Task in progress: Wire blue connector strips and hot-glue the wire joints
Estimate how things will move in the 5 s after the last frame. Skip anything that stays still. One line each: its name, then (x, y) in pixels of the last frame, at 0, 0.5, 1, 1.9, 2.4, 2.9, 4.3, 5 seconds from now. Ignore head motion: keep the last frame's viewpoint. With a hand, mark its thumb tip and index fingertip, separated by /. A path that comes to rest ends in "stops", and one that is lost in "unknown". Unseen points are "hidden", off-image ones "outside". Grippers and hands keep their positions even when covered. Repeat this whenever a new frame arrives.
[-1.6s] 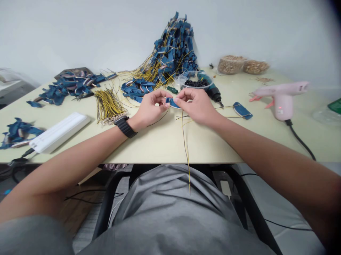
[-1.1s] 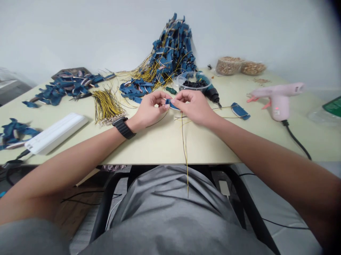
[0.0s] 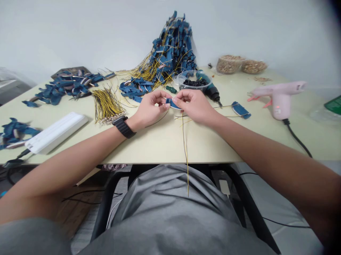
blue connector strip with yellow and black wires: (174, 104) (177, 105) (175, 104) (175, 107) (175, 108) (171, 102) (167, 97) (175, 108)
left hand: (169, 110)/(170, 101) (168, 110)/(170, 101) (167, 109)/(168, 101) (167, 111)/(169, 104) (166, 111)/(168, 104) (163, 107)/(164, 100) (163, 102)/(160, 93) (169, 111)/(168, 103)
right hand: (165, 101)/(173, 104) (167, 88)/(177, 94) (184, 75)/(188, 84) (178, 70)/(189, 80) unknown

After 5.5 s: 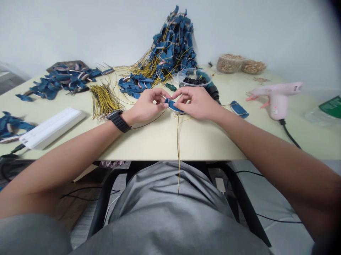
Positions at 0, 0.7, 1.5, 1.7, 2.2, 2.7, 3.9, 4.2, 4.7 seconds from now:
left hand: (166, 109)/(170, 101) (166, 109)/(169, 102) (167, 109)/(170, 103) (168, 109)/(170, 103) (167, 109)/(170, 103) (169, 110)/(170, 102) (178, 105)/(170, 99) (179, 106)/(171, 99) (174, 104)/(172, 98)
right hand: (169, 108)/(171, 103) (168, 111)/(170, 101) (167, 111)/(170, 101) (170, 110)/(169, 101) (176, 105)/(172, 98) (168, 113)/(171, 99) (166, 108)/(171, 95) (168, 107)/(171, 95) (174, 106)/(171, 95)

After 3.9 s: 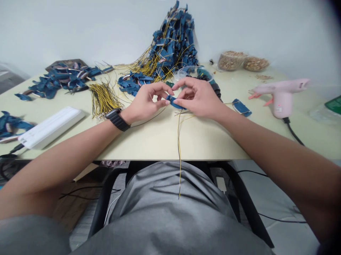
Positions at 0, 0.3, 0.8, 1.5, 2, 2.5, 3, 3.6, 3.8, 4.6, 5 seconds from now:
blue connector strip with yellow and black wires: (175, 103) (175, 103) (176, 102) (176, 103) (176, 104) (171, 100) stops
left hand: (179, 104)/(171, 97) (180, 104)/(171, 97) (175, 102)/(172, 97) (174, 103)/(173, 97) (172, 97)/(169, 98) (166, 96)/(165, 92) (166, 94)/(164, 90) (166, 103)/(171, 95) (167, 98)/(174, 95) (168, 101)/(173, 92) (170, 105)/(172, 90)
right hand: (166, 107)/(171, 93) (168, 106)/(171, 93) (174, 104)/(172, 93) (174, 105)/(171, 94) (167, 102)/(171, 94) (173, 104)/(180, 101) (174, 108)/(180, 103) (170, 102)/(177, 100) (170, 102)/(176, 98) (171, 101)/(177, 97) (172, 100)/(178, 104)

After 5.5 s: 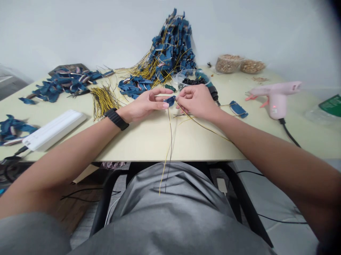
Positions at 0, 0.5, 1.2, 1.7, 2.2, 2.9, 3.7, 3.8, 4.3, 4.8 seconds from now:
blue connector strip with yellow and black wires: (170, 101) (168, 99) (138, 80) (149, 99) (155, 101) (156, 102) (158, 104) stops
pink hot glue gun: (277, 94) (277, 94) (277, 94) (276, 90) (250, 88) (209, 85) (203, 90) stops
left hand: (170, 107)/(172, 94) (168, 100)/(169, 95) (128, 74)/(148, 78) (138, 95)/(155, 95) (145, 97)/(162, 99) (147, 96)/(162, 100) (146, 94)/(162, 102) (146, 95)/(162, 102) (149, 97)/(164, 102) (149, 94)/(164, 102)
right hand: (177, 100)/(178, 103) (178, 87)/(182, 93) (282, 123)/(292, 123) (262, 112)/(267, 108) unknown

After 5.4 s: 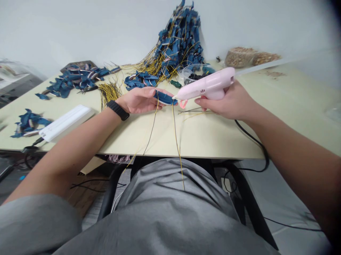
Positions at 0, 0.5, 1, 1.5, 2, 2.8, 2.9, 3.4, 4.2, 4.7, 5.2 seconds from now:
left hand: (154, 86)/(169, 97) (157, 86)/(169, 94) (162, 86)/(167, 93) (163, 85)/(167, 92) (162, 84)/(170, 94) (162, 85)/(171, 93) (162, 86)/(170, 93) (161, 86)/(172, 94) (163, 90)/(174, 96) stops
right hand: (193, 103)/(201, 99) (196, 102)/(202, 97) (198, 99)/(205, 95) (198, 99)/(206, 95) (200, 99)/(206, 94) (200, 99)/(207, 95) (201, 99)/(206, 95) (198, 100)/(203, 92) (199, 100)/(204, 92) (201, 100)/(208, 93) (201, 100)/(208, 96)

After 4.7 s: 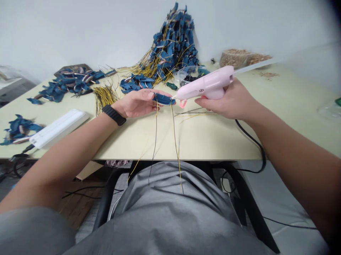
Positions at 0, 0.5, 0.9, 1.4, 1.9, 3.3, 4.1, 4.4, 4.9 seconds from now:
blue connector strip with yellow and black wires: (164, 100) (163, 99) (163, 99) (165, 101) (165, 100) (166, 99) (168, 103) stops
pink hot glue gun: (208, 85) (208, 84) (209, 84) (207, 85) (206, 86) (207, 85) (202, 90) stops
left hand: (158, 94)/(170, 97) (157, 94)/(169, 97) (158, 95)/(170, 98) (160, 96)/(170, 98) (159, 94)/(170, 97) (161, 91)/(165, 100) (166, 102)/(171, 101) (168, 104)/(171, 102) (168, 105)/(173, 102)
right hand: (196, 102)/(203, 95) (196, 102)/(204, 98) (197, 101)/(204, 97) (196, 102)/(202, 97) (193, 104)/(199, 97) (193, 102)/(202, 96) (191, 108)/(200, 106) unknown

